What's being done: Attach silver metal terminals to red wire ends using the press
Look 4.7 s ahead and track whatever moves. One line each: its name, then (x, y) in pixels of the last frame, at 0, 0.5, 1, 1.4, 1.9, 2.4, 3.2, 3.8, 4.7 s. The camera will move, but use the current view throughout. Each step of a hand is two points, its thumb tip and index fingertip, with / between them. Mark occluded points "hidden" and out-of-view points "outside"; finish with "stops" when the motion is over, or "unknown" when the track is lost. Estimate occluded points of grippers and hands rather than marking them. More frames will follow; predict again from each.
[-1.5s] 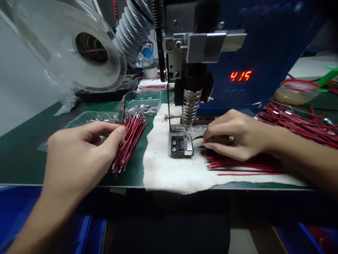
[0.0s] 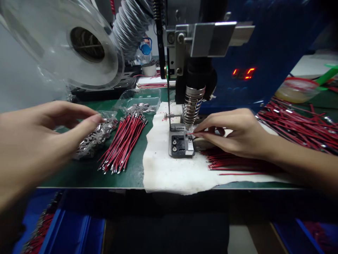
silver metal terminal: hidden (174, 125) (184, 131) (186, 133) stops

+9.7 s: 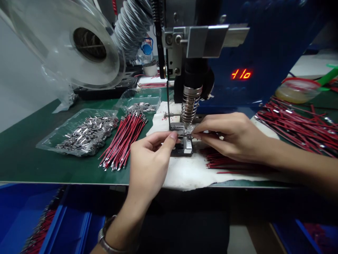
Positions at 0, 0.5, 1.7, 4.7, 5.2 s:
left hand: (180, 131)/(180, 136) (180, 132)/(180, 136) (181, 132)/(180, 139) (104, 132)/(98, 131) (97, 138)/(95, 134)

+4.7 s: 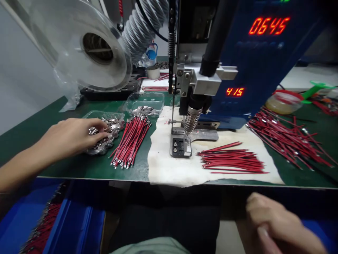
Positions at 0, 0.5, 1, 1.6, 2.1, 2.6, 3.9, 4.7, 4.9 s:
silver metal terminal: hidden hidden hidden (175, 131) (181, 137) (184, 137) (184, 135) (186, 138) (186, 138)
left hand: (112, 134)/(106, 132) (105, 139)/(103, 135) (112, 133)/(108, 134) (174, 130)/(172, 133) (181, 132)/(177, 137) (184, 134)/(180, 136) (183, 132)/(178, 138) (185, 134)/(180, 139) (185, 135)/(180, 139)

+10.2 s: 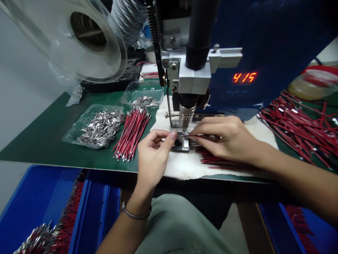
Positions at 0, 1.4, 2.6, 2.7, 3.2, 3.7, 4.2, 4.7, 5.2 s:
red wire: (191, 136) (191, 137) (191, 137) (191, 137) (191, 137) (192, 135) (192, 141) (190, 145) (191, 149)
silver metal terminal: (181, 135) (182, 137) (181, 137) (181, 137) (182, 137) (183, 136) (183, 142) (181, 146) (182, 149)
left hand: (176, 131)/(173, 138) (179, 136)/(176, 139) (179, 135)/(177, 139) (179, 136)/(177, 139) (180, 135)/(177, 138) (171, 134)/(171, 139) (129, 159)/(132, 166) (141, 173)/(134, 180) (150, 172)/(153, 173)
right hand: (195, 136)/(189, 142) (196, 136)/(190, 139) (195, 137)/(191, 140) (195, 137)/(191, 139) (195, 137)/(191, 140) (195, 135)/(194, 139) (197, 141)/(195, 144) (196, 144)/(194, 147) (196, 151)/(194, 155)

